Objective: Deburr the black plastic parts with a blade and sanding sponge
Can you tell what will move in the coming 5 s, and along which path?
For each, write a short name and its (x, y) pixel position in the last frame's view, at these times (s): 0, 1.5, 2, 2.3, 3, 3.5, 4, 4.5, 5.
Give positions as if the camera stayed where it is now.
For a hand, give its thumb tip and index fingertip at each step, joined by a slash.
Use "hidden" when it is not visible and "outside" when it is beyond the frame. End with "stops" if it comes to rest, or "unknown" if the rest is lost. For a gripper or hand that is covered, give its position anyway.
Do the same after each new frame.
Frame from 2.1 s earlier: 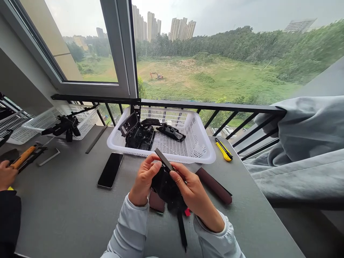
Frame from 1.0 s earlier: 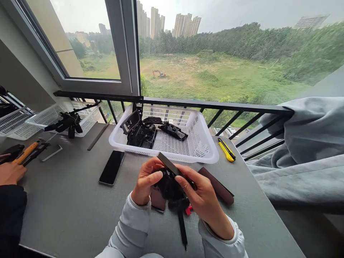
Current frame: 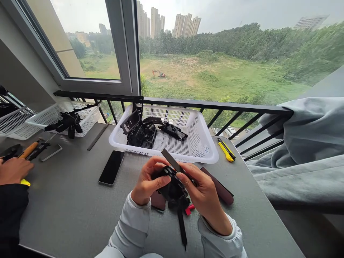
black molded plastic housing: (172, 186) (171, 179) (174, 184) (172, 182) (173, 182) (178, 181) (174, 185) (171, 180) (170, 181)
flat metal file with black and yellow handle: (177, 168) (188, 163) (178, 166) (175, 165) (187, 161) (199, 161) (190, 166) (178, 173) (175, 173)
left hand: (169, 176)/(168, 165) (164, 160)/(162, 161) (163, 163)/(165, 163) (163, 158)/(164, 158) (154, 161)/(158, 160) (160, 154)/(163, 153) (155, 163)/(162, 158) (152, 153)/(159, 157) (150, 154)/(155, 156)
right hand: (177, 172)/(170, 163) (188, 169)/(183, 159) (178, 169)/(170, 163) (175, 169)/(168, 163) (187, 165)/(180, 158) (202, 168)/(192, 156) (194, 171)/(182, 164) (184, 176)/(172, 169) (182, 180)/(169, 173)

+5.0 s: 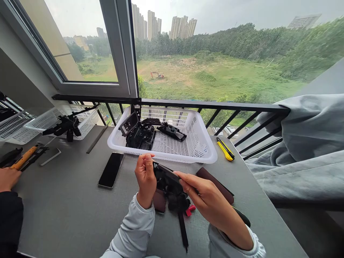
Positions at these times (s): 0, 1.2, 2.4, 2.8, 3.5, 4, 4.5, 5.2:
black molded plastic housing: (169, 183) (168, 183) (176, 190) (180, 188) (167, 171) (175, 170) (164, 143) (164, 143)
flat metal file with black and yellow handle: (173, 174) (172, 175) (187, 174) (196, 168) (193, 165) (202, 162) (188, 168) (178, 172)
left hand: (148, 156)/(153, 158) (148, 156)/(153, 160) (160, 158)/(164, 159) (164, 162)/(164, 154) (152, 151)/(153, 149) (152, 155)/(148, 148) (152, 155)/(147, 148) (158, 161)/(156, 152)
right hand: (181, 181)/(168, 175) (181, 182)/(168, 177) (178, 176)/(172, 176) (184, 170)/(180, 171) (195, 162)/(184, 173) (203, 164)/(192, 163) (188, 171)/(182, 165) (177, 174)/(170, 166)

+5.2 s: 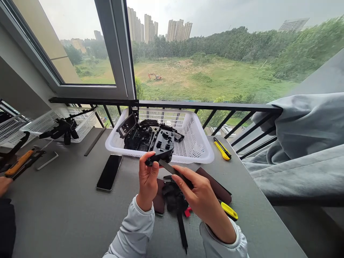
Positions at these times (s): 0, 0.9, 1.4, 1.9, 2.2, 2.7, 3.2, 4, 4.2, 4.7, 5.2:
black molded plastic housing: (162, 145) (164, 158) (165, 157) (162, 156) (158, 153) (159, 153) (165, 154) (170, 152) (171, 152) (162, 147) (151, 143)
flat metal file with black and yellow handle: (175, 173) (180, 164) (178, 162) (179, 161) (183, 166) (179, 169) (176, 163) (172, 163) (172, 164) (170, 164) (161, 172)
left hand: (155, 162)/(154, 154) (156, 156)/(147, 154) (159, 158)/(145, 147) (159, 161)/(148, 150) (160, 161)/(149, 154) (161, 161)/(152, 154) (151, 155)/(152, 153) (156, 156)/(152, 157) (157, 156)/(152, 156) (151, 155)/(146, 157) (143, 157)/(142, 161)
right hand: (175, 175)/(168, 167) (178, 167)/(173, 161) (176, 165)/(171, 159) (179, 164)/(175, 157) (181, 169)/(175, 160) (179, 171)/(172, 162) (175, 166)/(170, 156) (170, 167)/(167, 157) (170, 167)/(167, 157) (168, 169)/(163, 159) (162, 173)/(155, 176)

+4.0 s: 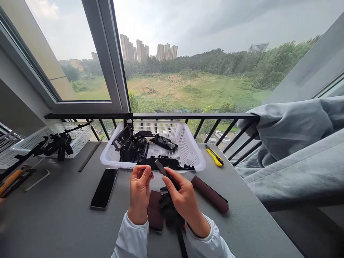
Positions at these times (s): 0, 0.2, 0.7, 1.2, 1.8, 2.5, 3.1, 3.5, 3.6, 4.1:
black molded plastic housing: (163, 163) (164, 163) (155, 158) (144, 154) (146, 154) (155, 160) (160, 163) (156, 163) stops
flat metal file with black and yellow handle: (166, 173) (166, 174) (164, 175) (154, 183) (155, 183) (172, 174) (173, 173) (168, 176) (167, 176) (170, 176)
left hand: (150, 167)/(146, 169) (151, 167)/(147, 167) (145, 166)/(141, 169) (137, 169)/(137, 173) (143, 170)/(142, 174) (139, 167)/(137, 169) (150, 167)/(141, 167) (149, 167)/(138, 166) (150, 167)/(138, 166) (146, 167)/(138, 167)
right hand: (164, 177)/(161, 168) (163, 178)/(160, 168) (162, 180)/(157, 170) (155, 184)/(149, 188) (157, 188)/(152, 190) (171, 177)/(163, 171) (172, 176)/(164, 169) (166, 178)/(160, 172) (164, 179)/(159, 173) (167, 177)/(162, 171)

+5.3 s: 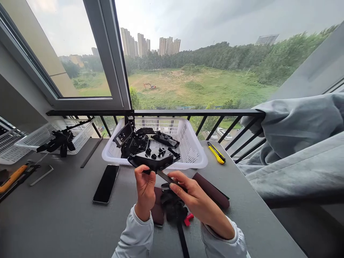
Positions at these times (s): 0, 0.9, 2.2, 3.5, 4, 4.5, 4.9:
black molded plastic housing: (153, 156) (156, 160) (147, 164) (140, 166) (144, 164) stops
flat metal file with black and yellow handle: (169, 180) (179, 172) (173, 171) (171, 183) (178, 172) (176, 174) (174, 175)
left hand: (152, 172)/(147, 170) (146, 167)/(136, 165) (158, 169)/(157, 165) (155, 167)/(158, 163) (154, 166)/(154, 162) (160, 169)/(157, 164) (160, 168)/(156, 163)
right hand: (170, 183)/(164, 180) (179, 174)/(172, 167) (173, 173)/(166, 163) (170, 185)/(161, 175) (175, 175)/(168, 163) (175, 176)/(167, 167) (171, 177)/(164, 167)

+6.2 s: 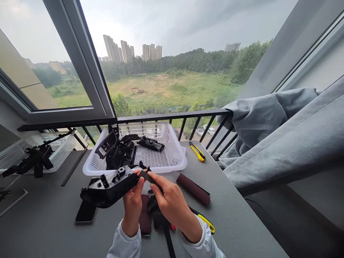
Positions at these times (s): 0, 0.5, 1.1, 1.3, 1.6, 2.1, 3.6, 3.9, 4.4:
black molded plastic housing: (113, 188) (116, 191) (113, 193) (116, 191) (117, 192) (127, 183) (133, 172) (131, 172) (129, 169)
flat metal file with black and yellow handle: (152, 181) (155, 182) (156, 187) (156, 185) (157, 185) (165, 178) (163, 182) (161, 183) (169, 181)
left hand: (142, 178)/(139, 172) (146, 179)/(143, 173) (143, 182)/(142, 173) (143, 181)/(143, 173) (145, 181)/(142, 173) (153, 174)/(150, 168) (152, 175)/(151, 173) (151, 174)/(150, 174) (148, 172)/(151, 173)
right hand: (152, 185)/(145, 172) (157, 188)/(148, 173) (158, 192)/(149, 177) (158, 191)/(150, 177) (158, 189)/(151, 176) (167, 183)/(158, 171) (160, 185)/(153, 174) (159, 186)/(151, 173) (168, 184)/(160, 172)

